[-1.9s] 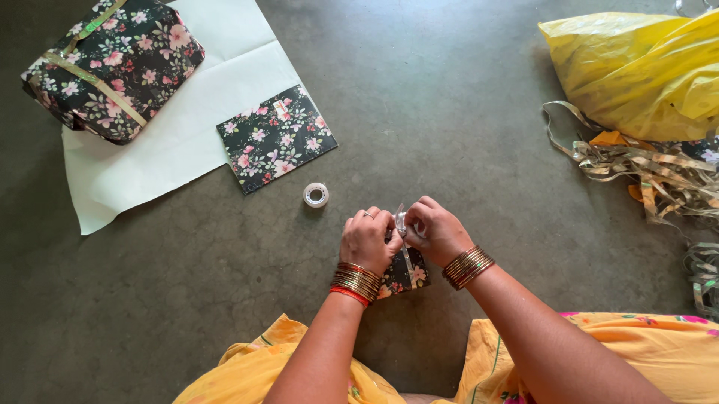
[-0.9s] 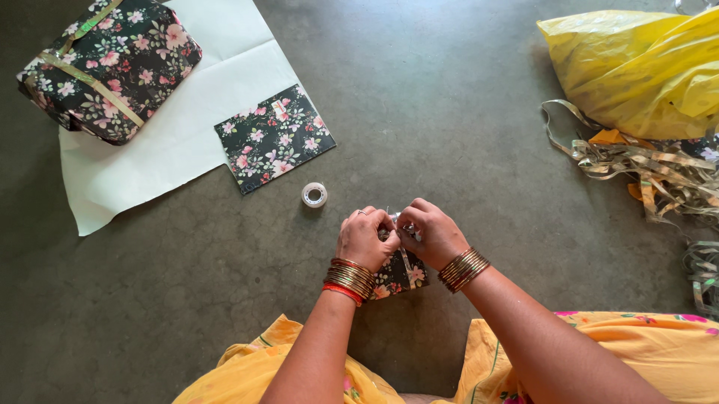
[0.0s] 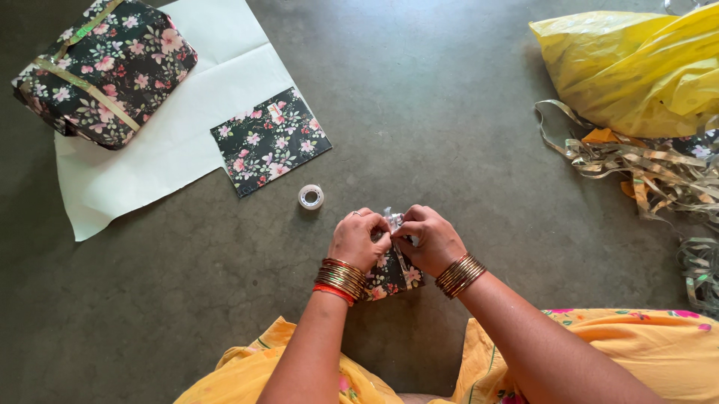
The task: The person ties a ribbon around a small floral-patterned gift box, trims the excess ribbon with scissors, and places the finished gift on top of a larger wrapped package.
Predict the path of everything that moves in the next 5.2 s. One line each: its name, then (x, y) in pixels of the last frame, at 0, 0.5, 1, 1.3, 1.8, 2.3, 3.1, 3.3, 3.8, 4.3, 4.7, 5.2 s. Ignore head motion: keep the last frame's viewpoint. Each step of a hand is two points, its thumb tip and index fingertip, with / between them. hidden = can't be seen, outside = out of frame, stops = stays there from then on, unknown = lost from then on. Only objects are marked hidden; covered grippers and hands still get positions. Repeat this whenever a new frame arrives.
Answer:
left hand: (389, 236)/(384, 229) (377, 227)/(379, 222) (381, 229)/(383, 222) (384, 231)/(385, 227) stops

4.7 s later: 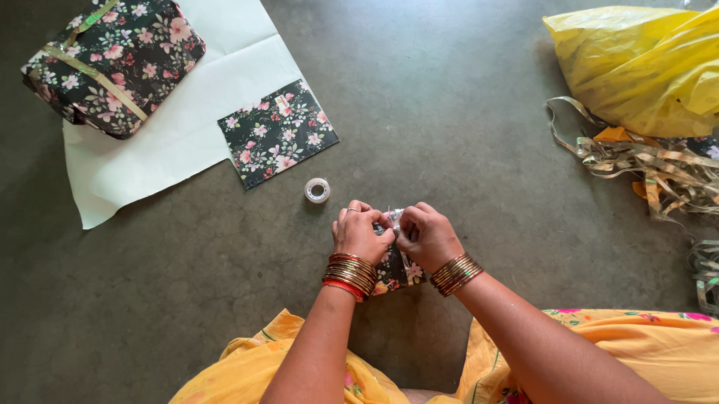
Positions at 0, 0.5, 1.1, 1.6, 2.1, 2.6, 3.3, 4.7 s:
right hand: (398, 233)/(406, 228) (398, 230)/(404, 226) (424, 231)/(422, 228) (405, 232)/(413, 225) (405, 229)/(412, 225) (395, 232)/(392, 224) (407, 228)/(413, 222) (402, 226)/(410, 223)

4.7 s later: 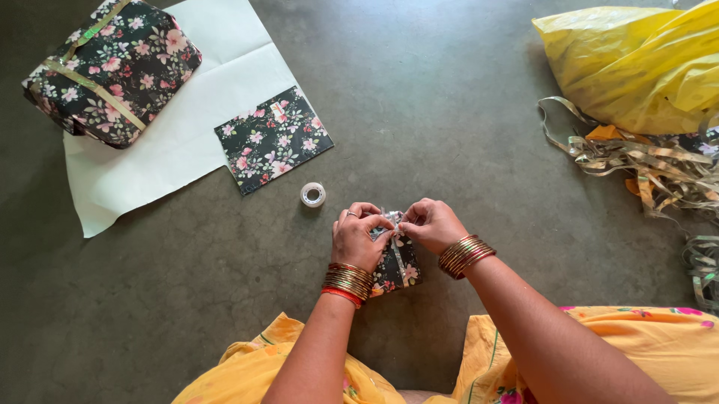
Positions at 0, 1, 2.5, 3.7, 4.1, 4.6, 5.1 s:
small floral gift box: (392, 255) (390, 258) (371, 287) (358, 221) stops
thin silver ribbon: (395, 230) (393, 228) (395, 289) (353, 242) stops
left hand: (392, 234)/(390, 229) (393, 242)/(387, 231) (342, 273)/(331, 253) (340, 243)/(339, 240) (341, 244)/(341, 234) (353, 238)/(346, 239) (349, 236)/(343, 240)
right hand: (400, 227)/(408, 224) (399, 222)/(405, 208) (420, 280)/(423, 274) (372, 248)/(365, 237) (379, 256)/(359, 245) (373, 251)/(361, 241) (380, 262)/(357, 246)

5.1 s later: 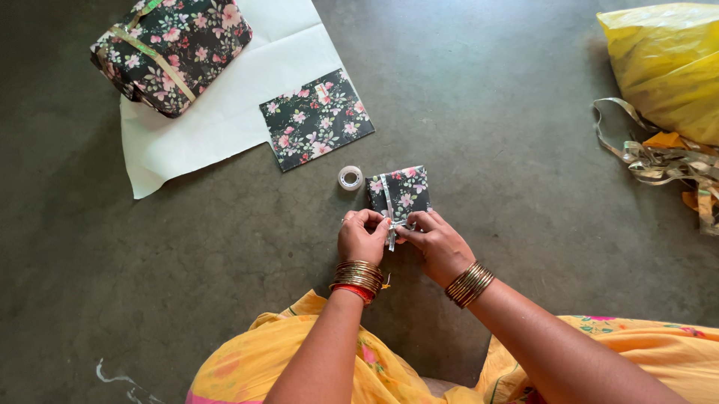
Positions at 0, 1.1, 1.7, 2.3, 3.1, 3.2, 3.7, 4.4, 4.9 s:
left hand: (388, 220)/(382, 223) (397, 236)/(386, 239) (384, 234)/(376, 238) (386, 235)/(378, 236) (394, 222)/(393, 218) (393, 226)/(390, 224) (377, 218)/(373, 218) (386, 226)/(376, 227) (390, 227)/(384, 226)
right hand: (417, 247)/(395, 229) (414, 244)/(398, 232) (416, 242)/(397, 229) (416, 243)/(399, 230) (417, 245)/(396, 228) (418, 244)/(398, 228) (414, 227)/(414, 222) (413, 231)/(406, 223) (421, 228)/(409, 211)

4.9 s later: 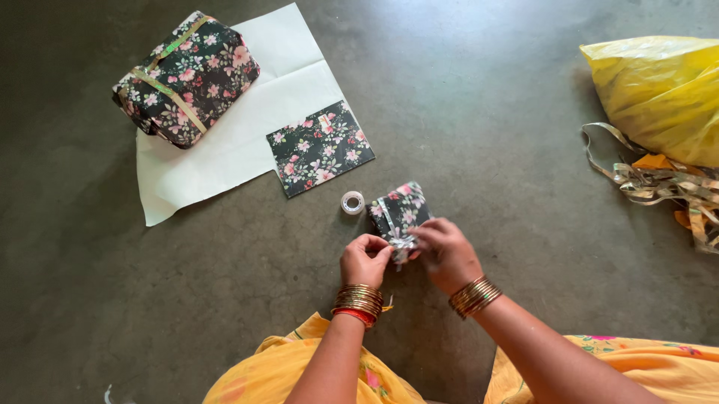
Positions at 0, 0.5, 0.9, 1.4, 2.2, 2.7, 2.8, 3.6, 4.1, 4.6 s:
small floral gift box: (401, 220) (401, 214) (400, 211) (398, 208) stops
thin silver ribbon: (401, 242) (419, 231) (414, 229) (415, 226) (416, 227) (416, 227) (416, 227) (410, 225) stops
left hand: (391, 247)/(385, 246) (414, 252)/(419, 233) (409, 254)/(413, 232) (411, 253)/(411, 227) (408, 253)/(410, 225) (408, 254)/(410, 226) (409, 257)/(410, 227) (408, 255)/(403, 227) (399, 236)/(394, 229) (400, 233)/(392, 233)
right hand: (421, 248)/(409, 231) (440, 236)/(427, 227) (437, 249)/(416, 229) (420, 248)/(422, 230) (420, 244)/(425, 240) (421, 248)/(424, 245) (420, 247)/(423, 243) (433, 247)/(413, 226) stops

